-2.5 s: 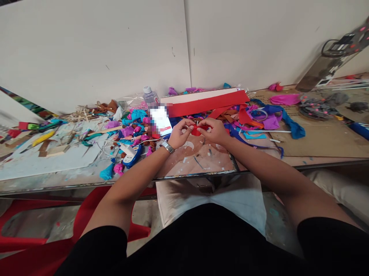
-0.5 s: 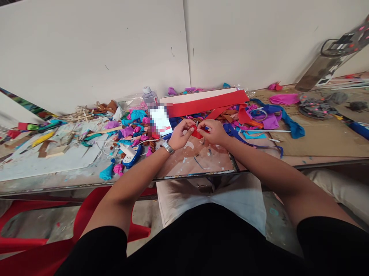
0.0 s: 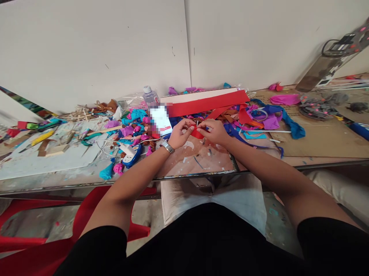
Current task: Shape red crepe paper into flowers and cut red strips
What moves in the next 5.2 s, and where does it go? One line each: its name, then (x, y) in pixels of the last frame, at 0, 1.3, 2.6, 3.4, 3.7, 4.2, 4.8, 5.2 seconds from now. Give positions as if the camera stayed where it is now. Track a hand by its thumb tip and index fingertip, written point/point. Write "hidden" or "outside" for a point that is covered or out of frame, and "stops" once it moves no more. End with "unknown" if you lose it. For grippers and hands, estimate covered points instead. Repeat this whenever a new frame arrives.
left hand: (195, 127)/(194, 125) (195, 128)/(194, 124) (195, 127)/(194, 125) (195, 129)/(196, 127) (197, 130)/(196, 127) (196, 131)/(195, 124) (197, 132)/(198, 118) (198, 132)/(197, 118)

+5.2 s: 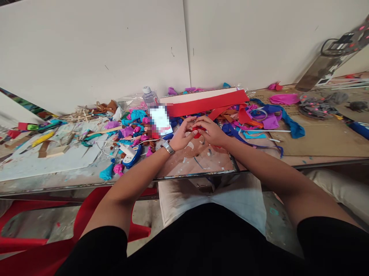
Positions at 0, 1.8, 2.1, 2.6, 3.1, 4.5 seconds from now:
red crepe paper flower piece: (197, 133) (194, 133) (194, 133) (195, 133) (196, 131) (197, 125)
right hand: (197, 131)/(192, 128) (198, 130)/(198, 130) (197, 130)/(197, 127) (197, 131)/(190, 126) (197, 130)/(194, 127) (199, 125)/(198, 120)

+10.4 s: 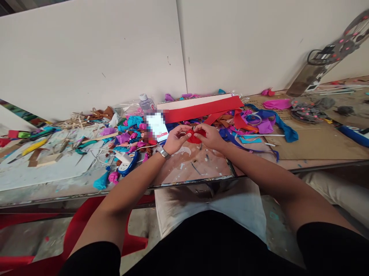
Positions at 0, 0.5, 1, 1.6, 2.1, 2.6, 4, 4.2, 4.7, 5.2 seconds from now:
red crepe paper flower piece: (194, 138) (194, 138) (193, 138) (194, 135) (194, 137) (192, 131) (193, 130) (195, 134) (194, 141) (194, 139)
left hand: (192, 135)/(191, 130) (191, 134)/(189, 131) (191, 135)/(188, 130) (193, 137)/(188, 129) (193, 137)/(191, 133) (187, 128)/(185, 134) (187, 129)/(185, 130) (193, 136)/(193, 131) (194, 139)/(197, 134) (190, 133)/(192, 130)

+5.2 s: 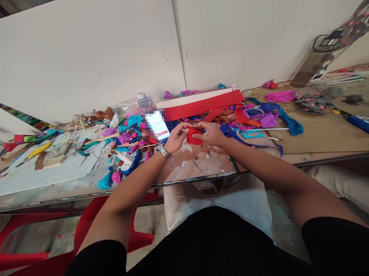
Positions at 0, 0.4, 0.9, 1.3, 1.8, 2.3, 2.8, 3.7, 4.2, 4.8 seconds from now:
red crepe paper flower piece: (194, 136) (195, 136) (194, 138) (192, 140) (193, 128) (193, 128) (193, 130) (193, 135) stops
left hand: (191, 130)/(193, 127) (190, 130)/(192, 127) (192, 132)/(193, 130) (191, 133)/(192, 126) (188, 127)/(185, 130) (192, 130)/(188, 133) (194, 134)/(188, 126) (199, 142)/(198, 141) (199, 143)/(197, 144) (198, 139)/(196, 142)
right hand: (192, 136)/(194, 130) (194, 131)/(196, 131) (193, 132)/(196, 133) (193, 138)/(192, 130) (196, 128)/(197, 125) (197, 124)/(198, 122) (194, 128)/(195, 126) (193, 134)/(192, 127) stops

